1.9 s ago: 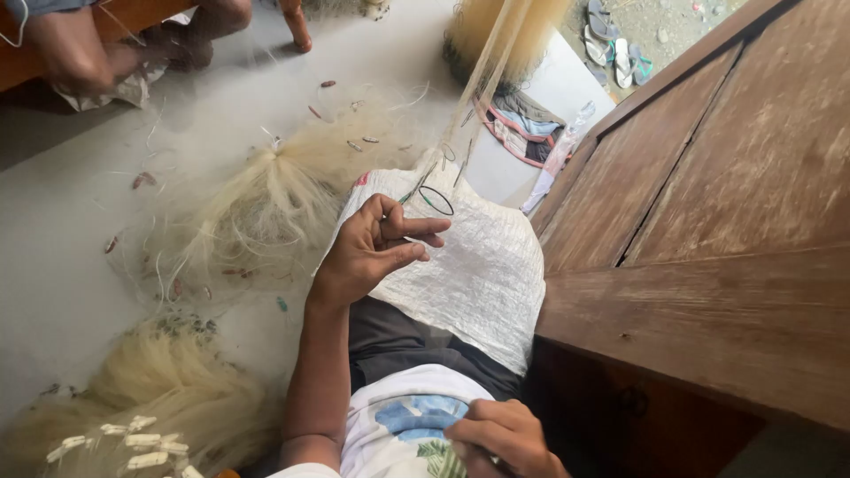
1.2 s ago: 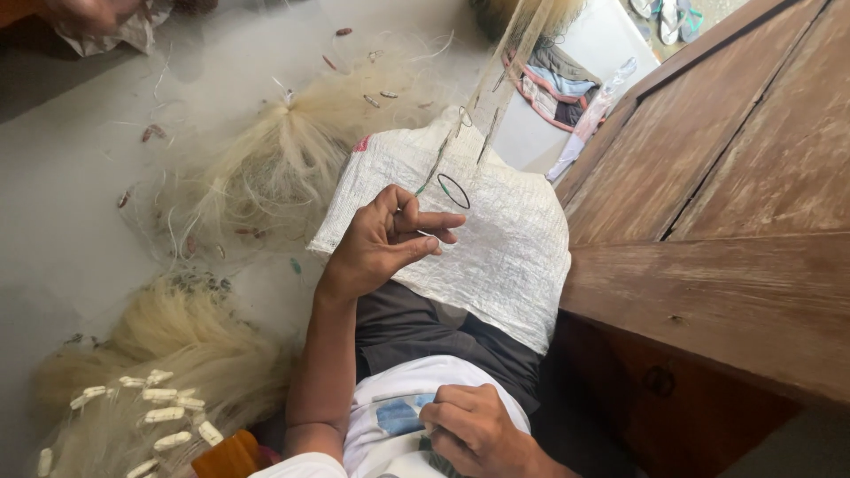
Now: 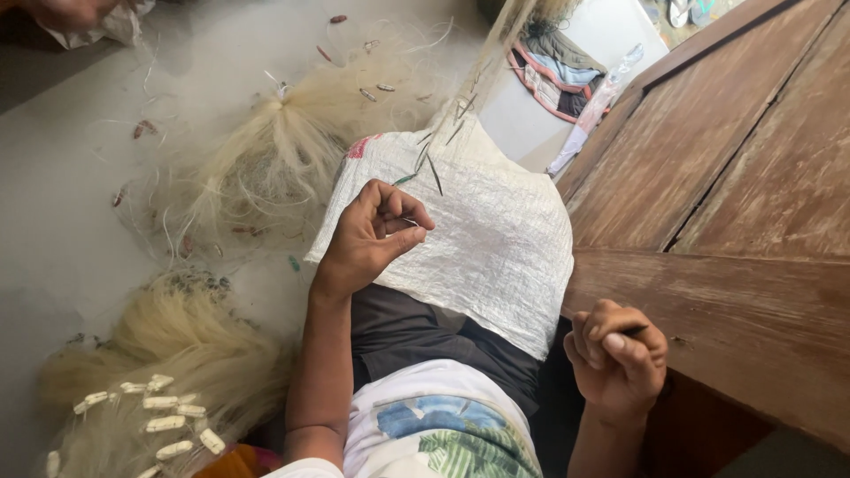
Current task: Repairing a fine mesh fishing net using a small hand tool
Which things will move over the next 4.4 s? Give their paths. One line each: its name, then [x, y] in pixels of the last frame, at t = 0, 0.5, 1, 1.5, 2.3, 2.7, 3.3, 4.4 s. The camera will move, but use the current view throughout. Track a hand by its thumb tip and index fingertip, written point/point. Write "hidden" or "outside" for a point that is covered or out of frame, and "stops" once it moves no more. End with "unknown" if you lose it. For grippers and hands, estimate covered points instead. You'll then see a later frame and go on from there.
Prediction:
fine mesh fishing net with dark rings: [449, 125] [489, 130] [484, 129] [487, 119] [498, 122] [499, 118] [504, 119] [510, 122]
dark netting needle: [630, 331] [596, 244] [565, 162] [488, 218] [523, 258] [502, 224] [526, 227] [496, 218]
left hand: [422, 233]/[391, 218] [456, 250]/[441, 228] [430, 204]/[417, 202] [438, 195]/[428, 192] [458, 194]/[450, 193] [453, 185]/[442, 189] [450, 166]/[444, 183] [455, 164]/[454, 186]
right hand: [607, 339]/[592, 341] [430, 404]/[417, 396] [565, 175]/[553, 146] [489, 218]/[485, 211] [514, 282]/[516, 275] [500, 224]/[496, 215] [523, 228]/[514, 218] [499, 215]/[489, 211]

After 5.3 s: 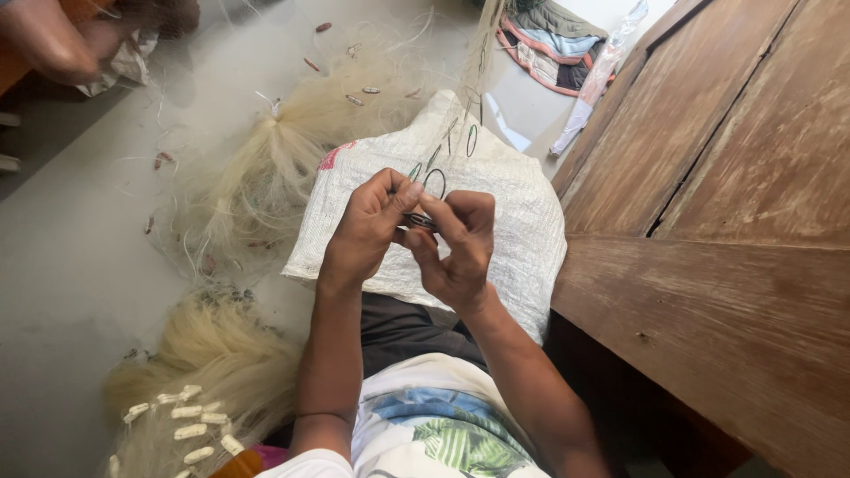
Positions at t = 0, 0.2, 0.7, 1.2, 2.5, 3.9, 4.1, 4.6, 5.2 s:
fine mesh fishing net with dark rings: [457, 130] [455, 130] [451, 126] [447, 125] [435, 143] [422, 139] [426, 140] [427, 140] [433, 137]
dark netting needle: [422, 222] [414, 226] [496, 240] [547, 282] hidden [420, 247] [429, 253] [430, 255] [415, 221]
left hand: [418, 183]/[415, 199] [417, 183]/[410, 202] [406, 184]/[405, 200] [395, 188]/[400, 203] [399, 226]/[396, 235] [359, 206]/[360, 210] [362, 206]/[363, 209] [365, 207]/[367, 210] [386, 207]/[385, 210]
right hand: [414, 229]/[426, 192] [406, 219]/[407, 203] [469, 232]/[473, 220] [521, 274]/[510, 279] [470, 423]/[459, 432] [432, 252]/[418, 238] [441, 258]/[426, 247] [442, 258]/[428, 248] [420, 228]/[422, 215]

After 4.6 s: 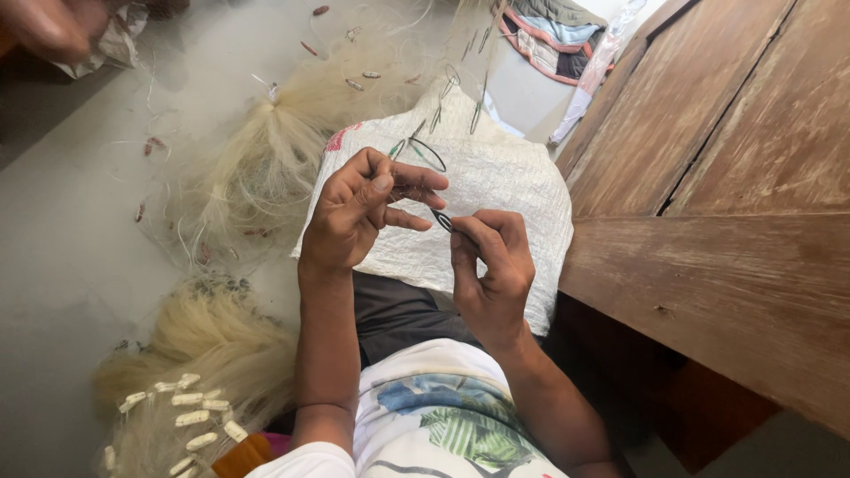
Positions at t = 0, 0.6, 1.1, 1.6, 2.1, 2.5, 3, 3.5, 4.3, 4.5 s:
fine mesh fishing net with dark rings: [452, 109] [457, 107] [448, 104] [417, 145] [439, 98] [442, 103] [438, 103] [434, 108] stops
dark netting needle: [453, 227] [437, 194] [422, 145] [389, 29] hidden hidden hidden [489, 291] [550, 343] [529, 351]
left hand: [388, 177]/[387, 182] [407, 179]/[405, 183] [411, 181]/[405, 181] [429, 191]/[397, 183] [415, 184]/[383, 178] [411, 182]/[383, 174] [409, 191]/[384, 180] [409, 194]/[384, 182] [404, 198]/[374, 192] [403, 196]/[375, 191]
right hand: [465, 231]/[452, 219] [441, 201]/[443, 187] [425, 206]/[435, 187] [382, 57]/[386, 28] [473, 170]/[443, 183] [455, 285]/[435, 288] [500, 316]/[484, 305] [470, 293]/[466, 279] [518, 329]/[518, 301] [503, 345]/[499, 335]

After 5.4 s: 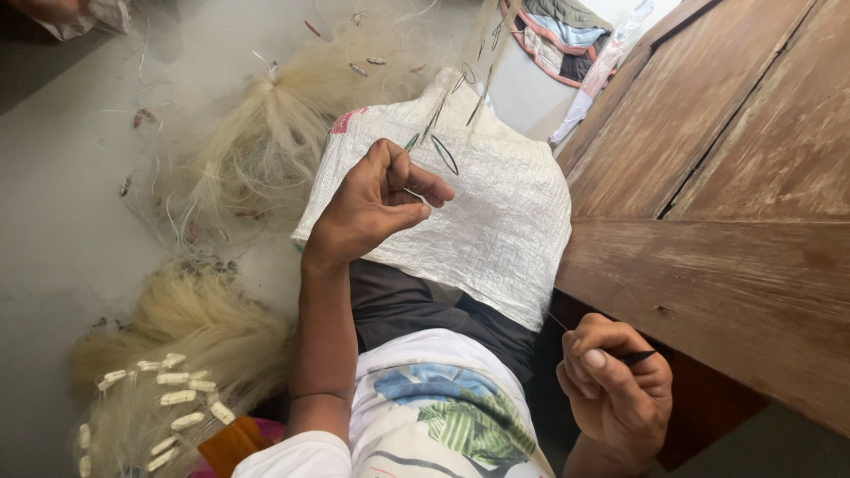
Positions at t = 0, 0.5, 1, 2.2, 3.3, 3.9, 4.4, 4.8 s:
fine mesh fishing net with dark rings: [452, 101] [447, 96] [468, 94] stops
dark netting needle: [630, 357] [592, 355] [379, 298] [470, 184] [482, 188] [482, 190] [469, 191] [471, 190]
left hand: [427, 211]/[394, 184] [423, 208]/[391, 183] [430, 213]/[407, 188] [429, 164]/[410, 158] [435, 168]/[416, 162] stops
right hand: [594, 354]/[577, 353] [556, 355]/[544, 354] [356, 303]/[342, 285] [476, 182]/[465, 181] [480, 179]/[488, 143] [479, 183]/[482, 150] [446, 192]/[441, 174] [523, 224]/[519, 208]

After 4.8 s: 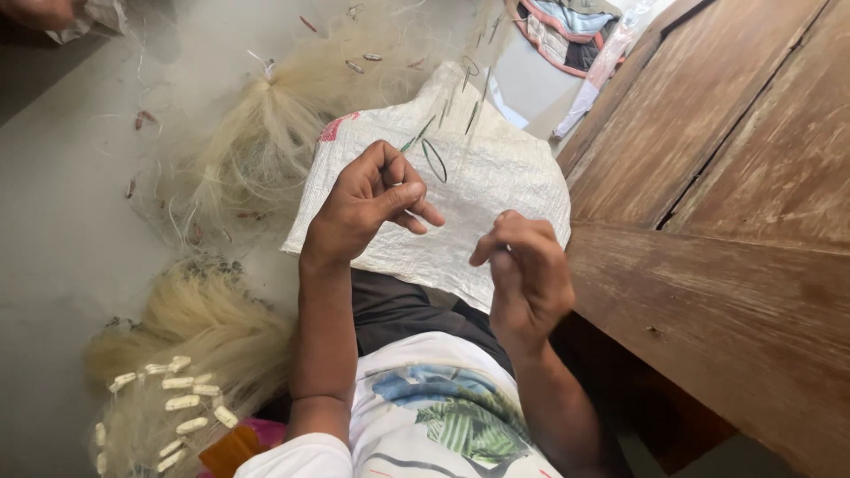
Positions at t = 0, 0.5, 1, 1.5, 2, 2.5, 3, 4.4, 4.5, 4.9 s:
dark netting needle: [452, 214] [456, 212] [462, 220] [442, 221] [557, 266] [494, 269] [543, 336] [500, 413] [497, 414] [482, 432]
left hand: [419, 186]/[403, 180] [419, 186]/[403, 180] [422, 188]/[406, 182] [429, 187]/[417, 181] [422, 183]/[398, 182] [413, 182]/[389, 185] [408, 192]/[384, 185] [423, 212]/[378, 188] stops
right hand: [501, 255]/[497, 238] [460, 210]/[451, 203] [453, 212]/[457, 204] [420, 225]/[415, 203] [571, 273]/[575, 264] [476, 276]/[482, 261] [515, 339]/[511, 348] [465, 407]/[456, 410] [462, 409]/[456, 413] [453, 417]/[445, 428]

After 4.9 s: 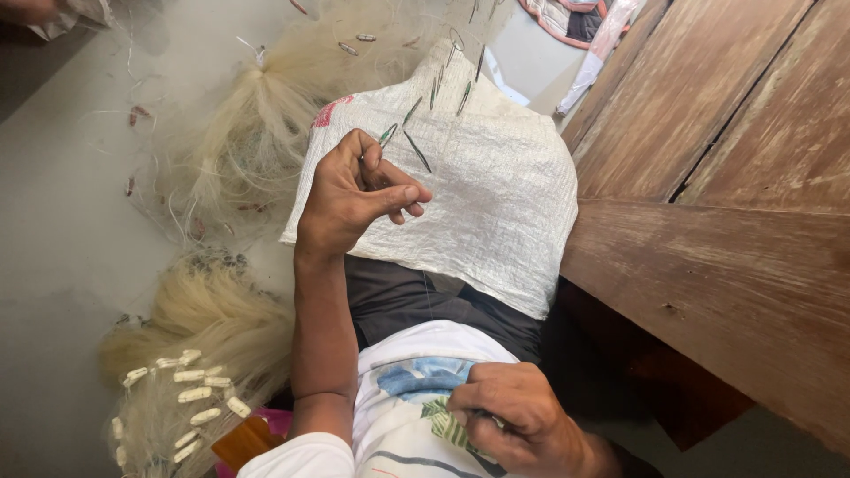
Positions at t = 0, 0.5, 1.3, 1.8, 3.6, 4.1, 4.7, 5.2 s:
fine mesh fishing net with dark rings: [441, 88] [427, 91] [425, 78] [424, 74] [439, 73] [459, 82] [448, 78] [438, 79]
dark netting needle: [491, 420] [477, 431] [493, 301] [500, 248] [491, 255] stops
small black scissors: hidden hidden hidden hidden [646, 360] [426, 236] [428, 196] [424, 191]
left hand: [419, 192]/[370, 168] [415, 192]/[367, 178] [398, 177]/[356, 166] [400, 161]/[363, 152] [413, 173]/[379, 165] stops
right hand: [461, 404]/[453, 415] [448, 411]/[436, 423] [524, 268]/[523, 249] [517, 273]/[508, 266] [637, 386]/[632, 378] [426, 252]/[428, 223] [424, 213]/[440, 186] [423, 205]/[438, 180]

